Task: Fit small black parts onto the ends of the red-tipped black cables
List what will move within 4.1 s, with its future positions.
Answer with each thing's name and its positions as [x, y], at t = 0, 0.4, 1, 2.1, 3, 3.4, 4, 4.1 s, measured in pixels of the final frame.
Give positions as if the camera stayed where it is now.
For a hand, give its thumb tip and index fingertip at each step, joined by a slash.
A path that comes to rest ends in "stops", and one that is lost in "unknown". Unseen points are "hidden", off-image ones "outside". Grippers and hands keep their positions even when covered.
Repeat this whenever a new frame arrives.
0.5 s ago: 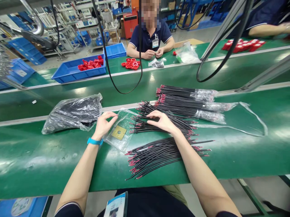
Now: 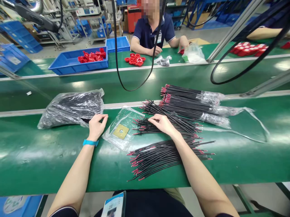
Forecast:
right hand: [149, 120]/[148, 121] [152, 116]/[151, 114] [152, 116]/[150, 115] [151, 117]/[150, 118] [152, 115]/[149, 113] [152, 116]/[150, 116] [150, 118]/[149, 119] [150, 116]/[148, 116]

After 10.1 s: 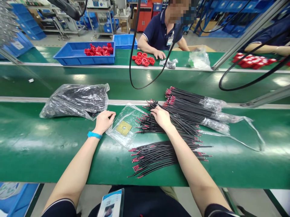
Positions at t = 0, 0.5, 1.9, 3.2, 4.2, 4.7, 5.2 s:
right hand: [151, 112]/[150, 111] [151, 111]/[150, 111] [151, 111]/[150, 112] [157, 106]/[156, 106] [157, 105]/[155, 108] [155, 106]/[154, 106] [153, 107]/[151, 107]

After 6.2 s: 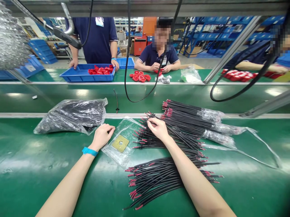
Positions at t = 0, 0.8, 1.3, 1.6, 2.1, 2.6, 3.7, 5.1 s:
right hand: [148, 122]/[147, 122] [154, 116]/[154, 121] [150, 123]/[150, 122] [151, 121]/[151, 121] [150, 121]/[149, 122] [154, 117]/[153, 116] [150, 120]/[149, 120] [154, 121]/[153, 121]

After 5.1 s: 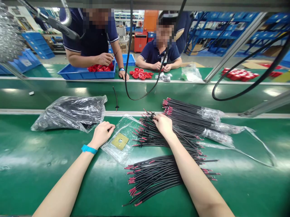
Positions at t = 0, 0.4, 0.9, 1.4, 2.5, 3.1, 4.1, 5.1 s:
right hand: [154, 119]/[153, 119] [153, 120]/[153, 119] [152, 118]/[151, 118] [151, 119]/[150, 119] [150, 118]/[148, 117] [149, 117]/[149, 119] [151, 117]/[149, 121] [153, 117]/[153, 118]

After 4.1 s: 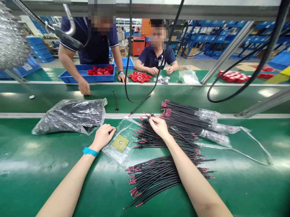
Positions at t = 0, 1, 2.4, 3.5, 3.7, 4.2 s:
right hand: [150, 119]/[148, 123] [152, 119]/[152, 120] [152, 120]/[150, 120] [153, 117]/[152, 115] [153, 117]/[151, 117] [152, 118]/[151, 118]

